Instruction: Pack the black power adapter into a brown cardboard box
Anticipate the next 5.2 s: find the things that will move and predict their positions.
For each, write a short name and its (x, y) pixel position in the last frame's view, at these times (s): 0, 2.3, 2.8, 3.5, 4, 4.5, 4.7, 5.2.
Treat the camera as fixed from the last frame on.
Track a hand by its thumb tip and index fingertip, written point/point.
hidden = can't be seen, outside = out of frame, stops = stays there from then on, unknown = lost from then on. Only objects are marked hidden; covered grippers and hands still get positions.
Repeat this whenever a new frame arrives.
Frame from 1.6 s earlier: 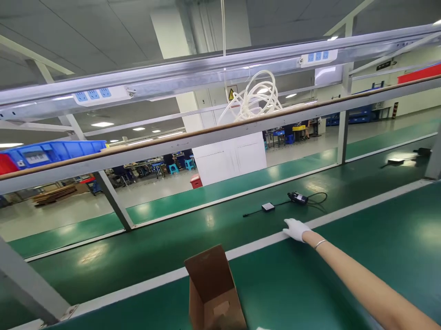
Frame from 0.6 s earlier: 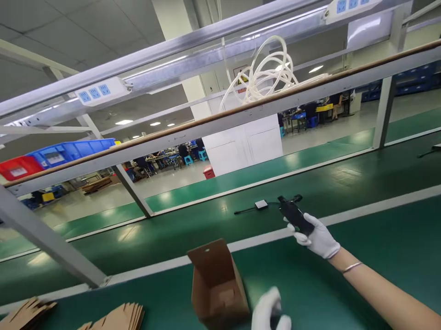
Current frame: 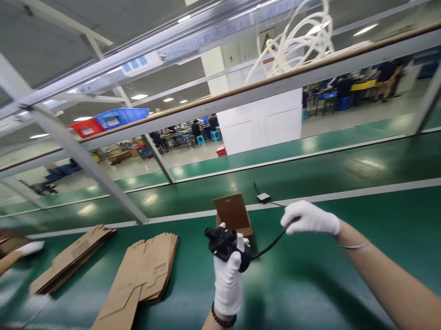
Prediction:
black power adapter with cable: (226, 245) (254, 240) (250, 244) (276, 233) (250, 233) (248, 239) (247, 238) hidden
open brown cardboard box: (235, 220) (239, 230) (231, 235) (248, 239) (244, 248) (243, 243) (159, 209) (159, 209)
left hand: (237, 250)/(225, 227) (248, 255)/(226, 217) (240, 254)/(238, 222) (249, 261)/(248, 242) (252, 261)/(254, 241) (242, 236)/(239, 237) (240, 233)/(238, 236) (247, 243)/(246, 241)
right hand: (283, 235)/(284, 230) (231, 243)/(232, 237) (265, 256)/(268, 255) (277, 221)/(275, 221) (251, 226)/(257, 228) (243, 229)/(245, 223) (251, 224)/(251, 226) (253, 239)/(249, 237)

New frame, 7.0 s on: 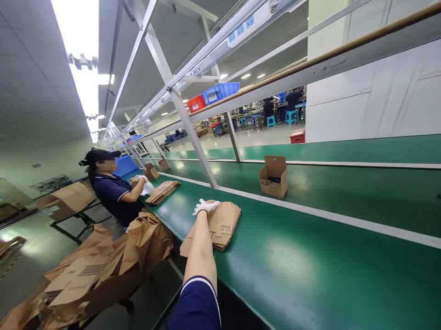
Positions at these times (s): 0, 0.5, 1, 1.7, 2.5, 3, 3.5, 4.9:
brown cardboard box printed DC 56: (212, 225) (220, 224) outside outside hidden hidden (397, 296) (269, 234)
left hand: (218, 200)/(208, 196) (238, 190)/(227, 184) (420, 239)/(428, 257) (378, 246)/(345, 241) unknown

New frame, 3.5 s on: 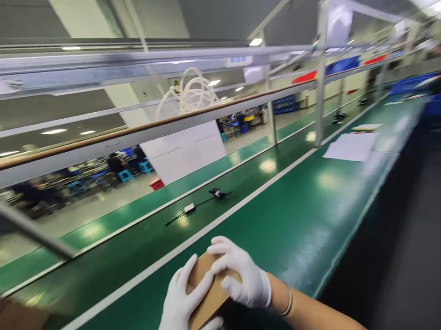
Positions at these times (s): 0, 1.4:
brown cardboard box printed DC 56: (209, 289) outside
left hand: (217, 315)/(212, 278) outside
right hand: (222, 285)/(214, 276) (231, 222)/(236, 215)

